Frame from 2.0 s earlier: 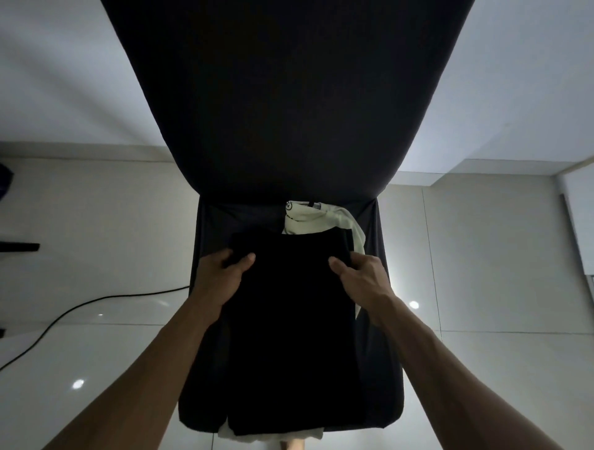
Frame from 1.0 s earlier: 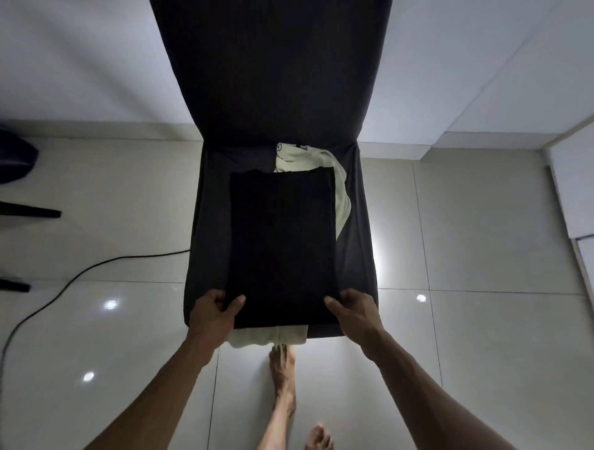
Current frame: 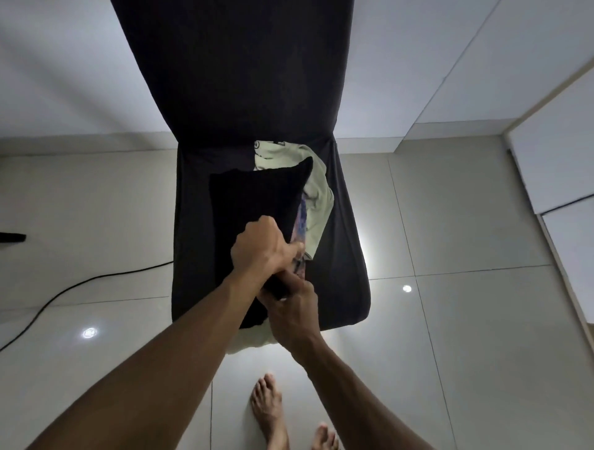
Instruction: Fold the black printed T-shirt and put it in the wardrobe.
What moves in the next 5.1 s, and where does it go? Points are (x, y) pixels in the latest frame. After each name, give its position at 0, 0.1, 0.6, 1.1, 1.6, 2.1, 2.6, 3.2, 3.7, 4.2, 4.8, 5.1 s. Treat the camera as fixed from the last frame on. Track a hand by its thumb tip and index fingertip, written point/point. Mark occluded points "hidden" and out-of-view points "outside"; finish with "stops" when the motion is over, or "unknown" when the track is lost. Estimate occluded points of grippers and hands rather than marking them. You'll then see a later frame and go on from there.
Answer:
black printed T-shirt: (249, 218) (245, 212) (220, 231) (189, 236) (244, 190) (269, 250) (267, 243) (277, 222) hidden hidden hidden hidden
left hand: (304, 240)/(274, 234) (284, 230)/(270, 226) (212, 171)/(211, 200) (140, 171)/(145, 200) (185, 151)/(189, 187) (219, 265)/(216, 285) (230, 218)/(217, 230) (241, 178)/(238, 175) outside unknown
right hand: (259, 286)/(257, 274) (252, 285)/(244, 280) (265, 243)/(265, 257) (251, 201)/(262, 217) (294, 159)/(296, 165) (313, 264)/(320, 274) (303, 218)/(312, 226) (329, 195)/(325, 189) outside unknown

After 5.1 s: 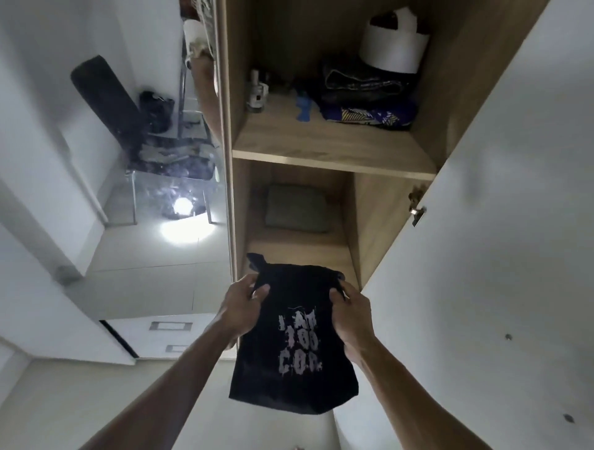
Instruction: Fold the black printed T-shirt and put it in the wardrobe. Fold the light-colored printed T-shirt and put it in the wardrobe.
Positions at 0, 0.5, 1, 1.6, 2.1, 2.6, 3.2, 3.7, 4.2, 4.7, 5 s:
black printed T-shirt: (295, 334) (305, 242) (297, 238) (298, 244) (299, 251) (301, 251) (301, 251) (301, 251) hidden hidden hidden
left hand: (266, 285)/(273, 278) (285, 217)/(283, 215) (279, 216)/(272, 218) (275, 245)/(267, 251) (273, 259)/(266, 258) (272, 260)/(267, 262) (255, 272)/(251, 266) (124, 409)/(107, 385) unknown
right hand: (335, 292)/(328, 279) (324, 221)/(324, 215) (317, 223)/(312, 218) (317, 250)/(319, 257) (319, 265)/(326, 263) (320, 279)/(325, 262) (297, 277)/(303, 257) (248, 334)/(235, 309) unknown

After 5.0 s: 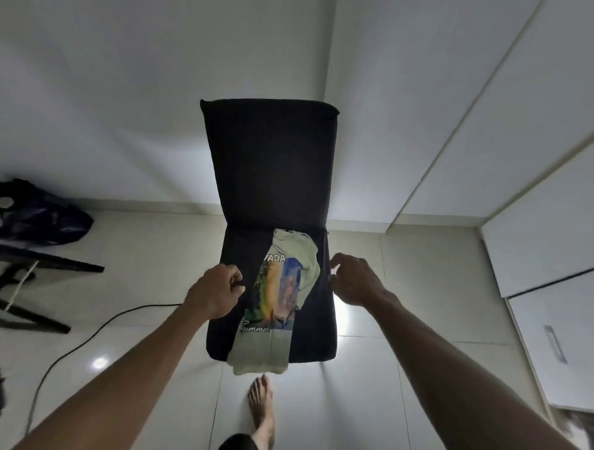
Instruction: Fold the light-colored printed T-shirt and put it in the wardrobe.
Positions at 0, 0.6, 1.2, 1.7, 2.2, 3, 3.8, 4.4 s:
light green printed T-shirt: (276, 295) (279, 295) (277, 291) (275, 333) outside outside hidden outside
left hand: (243, 287)/(239, 280) (286, 247)/(292, 232) (286, 246)/(282, 247) (246, 235)/(256, 239) unknown
right hand: (331, 275)/(328, 265) (301, 260)/(311, 248) (308, 255)/(309, 255) (279, 308)/(274, 286) (90, 359)/outside outside unknown

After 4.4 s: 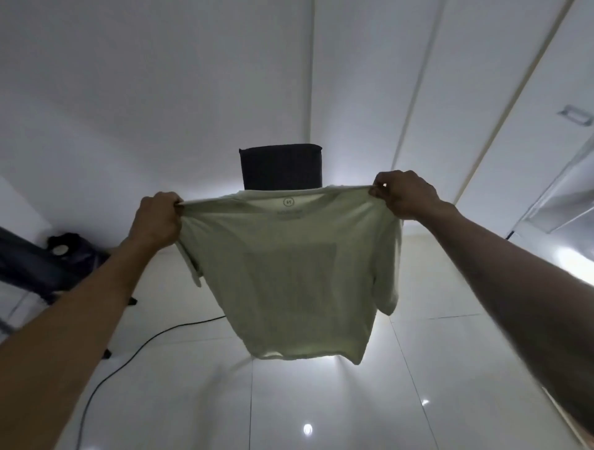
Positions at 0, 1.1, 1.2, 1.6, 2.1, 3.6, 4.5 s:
light green printed T-shirt: (295, 274) (294, 294) (292, 287) (291, 276) (292, 281) (289, 277) (279, 280)
left hand: (170, 219)/(176, 214) (231, 280)/(235, 281) (235, 277)/(238, 278) (244, 255)/(243, 258) (251, 258)/(246, 257) (250, 295)/(263, 289) (239, 315)/(246, 312)
right hand: (373, 187)/(377, 193) (347, 263)/(344, 265) (341, 260)/(338, 262) (328, 247)/(327, 245) (323, 244)/(324, 246) (259, 311)/(273, 308) (243, 330)/(244, 326)

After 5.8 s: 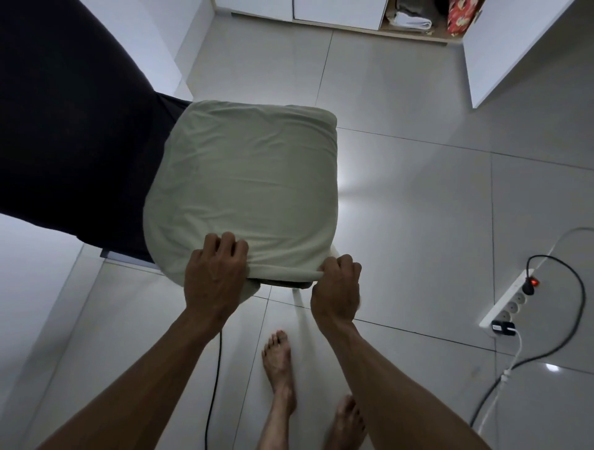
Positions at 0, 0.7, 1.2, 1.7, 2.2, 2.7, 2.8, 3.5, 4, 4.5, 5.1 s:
light green printed T-shirt: (246, 190) (254, 173) (259, 168) (242, 167) (233, 172) (238, 172) (240, 173) (240, 173) (236, 164) (237, 163) (241, 163)
left hand: (221, 265)/(229, 259) (207, 193)/(208, 194) (224, 139)/(225, 137) (179, 138)/(175, 135) (149, 213)/(139, 218) (149, 210)/(136, 208) (159, 191)/(143, 179) (213, 141)/(197, 144) (194, 134)/(193, 120) (171, 184)/(168, 192) (216, 153)/(200, 147)
right hand: (332, 288)/(322, 279) (356, 250)/(347, 246) (356, 192)/(353, 188) (271, 171)/(268, 156) (237, 161)/(249, 163) (222, 152)/(240, 135) (219, 150)/(234, 136) (242, 145)/(244, 133) (237, 131)/(237, 126) (239, 193)/(251, 185) (285, 181)/(285, 168)

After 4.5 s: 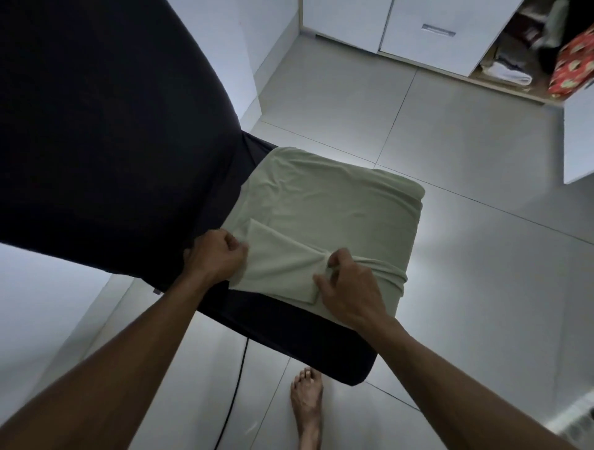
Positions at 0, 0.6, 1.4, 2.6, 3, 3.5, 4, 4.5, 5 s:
light green printed T-shirt: (317, 237) (321, 236) (336, 233) (344, 236) (340, 236) (337, 235) (341, 239) (327, 248) (324, 250)
left hand: (244, 245)/(239, 252) (296, 218)/(280, 206) (380, 251)/(374, 253) (405, 260)/(388, 254) (391, 179)/(384, 167) (403, 169)/(391, 165) (350, 172)/(341, 176) (299, 228)/(302, 231) (288, 262)/(293, 257)
right hand: (314, 273)/(328, 265) (365, 268)/(369, 255) (414, 269)/(432, 290) (409, 261)/(406, 253) (418, 194)/(417, 175) (414, 183)/(420, 183) (449, 215)/(451, 211) (436, 285)/(427, 268) (376, 285)/(375, 269)

